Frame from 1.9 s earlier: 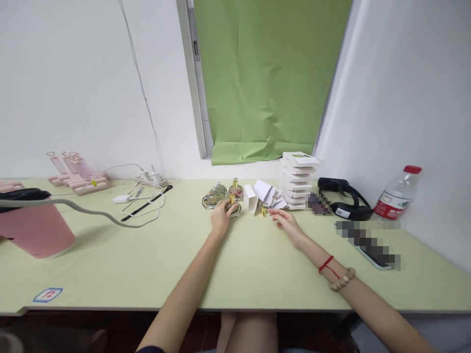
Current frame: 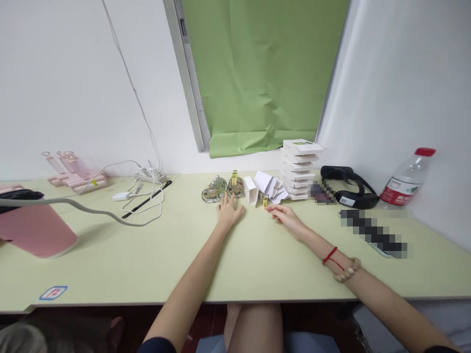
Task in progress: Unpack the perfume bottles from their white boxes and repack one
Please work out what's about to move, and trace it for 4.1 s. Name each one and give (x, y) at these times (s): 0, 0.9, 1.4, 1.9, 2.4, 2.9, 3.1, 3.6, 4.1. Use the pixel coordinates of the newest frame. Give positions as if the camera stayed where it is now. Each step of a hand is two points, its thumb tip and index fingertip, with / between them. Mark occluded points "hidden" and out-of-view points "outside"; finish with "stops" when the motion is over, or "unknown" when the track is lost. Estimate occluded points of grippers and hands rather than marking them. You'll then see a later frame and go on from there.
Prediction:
amber glass perfume bottle: (210, 195) (210, 195) (212, 195) (222, 197) (237, 214) (255, 219) (254, 218) (257, 219) (263, 223)
left hand: (241, 205)/(234, 194) (241, 205)/(240, 194) (220, 198)/(206, 189) (223, 199)/(221, 193) (229, 197)/(239, 207) (247, 201)/(245, 216) (246, 202)/(243, 216) (253, 205)/(246, 218) (258, 207)/(253, 222)
right hand: (271, 212)/(265, 210) (271, 214)/(265, 211) (272, 213)/(266, 210) (277, 211)/(270, 207) (271, 222)/(262, 211) (270, 221)/(262, 211) (273, 217)/(272, 208) (277, 215)/(276, 213) (277, 214)/(273, 211)

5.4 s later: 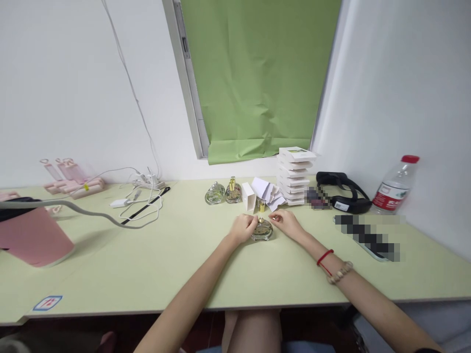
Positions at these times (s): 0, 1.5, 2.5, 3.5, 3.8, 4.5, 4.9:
gold spray nozzle: (273, 218) (263, 219) stops
right hand: (273, 220)/(269, 218) (266, 218)/(262, 213) (266, 217)/(262, 215) (273, 218)/(266, 209) (266, 222)/(260, 207) (268, 222)/(260, 210) (267, 218)/(262, 212)

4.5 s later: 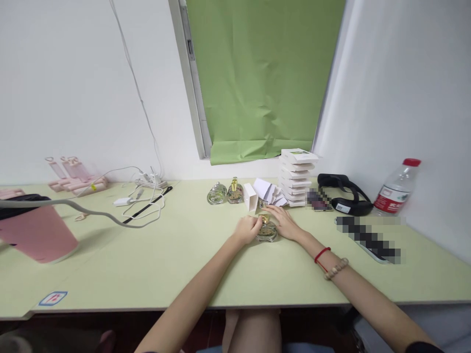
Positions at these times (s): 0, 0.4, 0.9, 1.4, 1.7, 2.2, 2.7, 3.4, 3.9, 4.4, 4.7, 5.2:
amber glass perfume bottle: (267, 231) (266, 231) (268, 232) (268, 232) (268, 233) (269, 232) (268, 233) (251, 221) (235, 208) (234, 202) stops
gold perfume cap: (265, 209) (267, 215) (268, 213) (266, 218) (267, 218) (267, 218) (266, 219) (249, 208) (235, 198) (235, 193) stops
left hand: (261, 217)/(258, 232) (259, 216)/(259, 226) (261, 218)/(259, 231) (260, 219)/(259, 231) (260, 219)/(259, 231) (260, 219)/(259, 231) (261, 220)/(258, 232) (243, 209)/(241, 221) (235, 205)/(238, 210) (239, 210)/(240, 210) (236, 212)/(238, 207) (233, 213)/(237, 205)
right hand: (269, 222)/(262, 210) (269, 219)/(264, 212) (272, 207)/(265, 205) (268, 212)/(259, 212) (268, 213)/(260, 216) (267, 213)/(262, 220) (267, 213)/(260, 221) (263, 228)/(260, 217) (266, 233)/(262, 228) stops

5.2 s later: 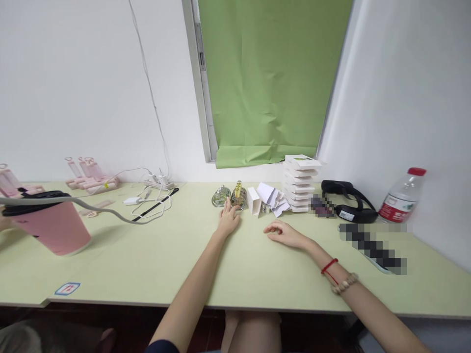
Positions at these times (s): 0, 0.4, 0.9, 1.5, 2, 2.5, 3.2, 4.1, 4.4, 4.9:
pale green glass perfume bottle: (219, 200) (219, 200) (220, 199) (221, 198) (224, 209) (243, 222) (249, 226) (252, 228) stops
silver spray nozzle: hidden hidden hidden hidden hidden hidden (267, 216) (253, 211) stops
left hand: (236, 216)/(240, 208) (236, 214)/(238, 209) (225, 203)/(212, 195) (225, 203)/(218, 203) (229, 209)/(223, 206) (233, 211)/(240, 218) (240, 215)/(240, 225) (250, 219)/(249, 222) (253, 222)/(254, 219) (243, 216)/(245, 225)
right hand: (269, 236)/(265, 234) (269, 236)/(265, 234) (269, 235)/(265, 233) (273, 227)/(268, 227) (269, 218)/(264, 209) (268, 221)/(266, 213) (267, 219)/(267, 218) (253, 214)/(252, 209) (255, 212)/(253, 208) (255, 215)/(255, 212)

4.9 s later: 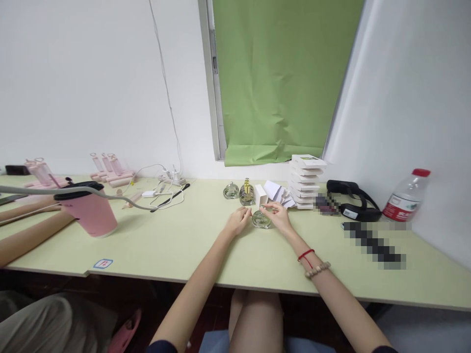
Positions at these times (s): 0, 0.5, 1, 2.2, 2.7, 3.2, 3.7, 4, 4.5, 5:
left hand: (250, 209)/(252, 218) (253, 211)/(253, 219) (253, 211)/(252, 221) (251, 208)/(257, 204) (255, 212)/(259, 212) (254, 211)/(255, 210) (250, 208)/(252, 212) (250, 209)/(251, 204) (250, 210)/(253, 208) (251, 211)/(254, 213)
right hand: (261, 208)/(262, 206) (262, 207)/(262, 204) (262, 206)/(260, 205) (269, 210)/(264, 204) (267, 205)/(263, 202) (266, 207)/(264, 206) (255, 227)/(255, 227) (254, 232)/(253, 229) (263, 206)/(265, 205) (267, 206)/(267, 202)

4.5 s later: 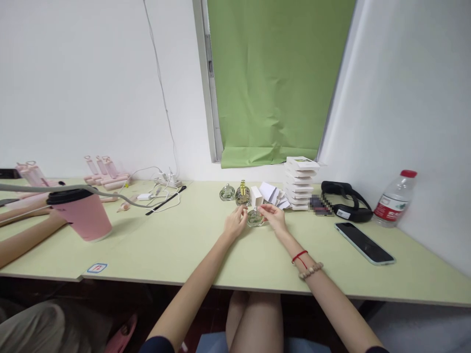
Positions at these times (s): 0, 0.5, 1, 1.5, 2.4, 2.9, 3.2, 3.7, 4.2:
left hand: (246, 212)/(249, 210) (247, 213)/(250, 215) (245, 211)/(248, 215) (245, 211)/(248, 217) (246, 212)/(248, 215) (255, 217)/(253, 213) (255, 216)/(255, 215) (250, 213)/(251, 219) (250, 213)/(251, 219)
right hand: (259, 208)/(260, 207) (262, 207)/(263, 204) (265, 204)/(265, 207) (265, 206)/(263, 205) (267, 203)/(264, 207) (265, 204)/(263, 201) (263, 205)/(260, 201) stops

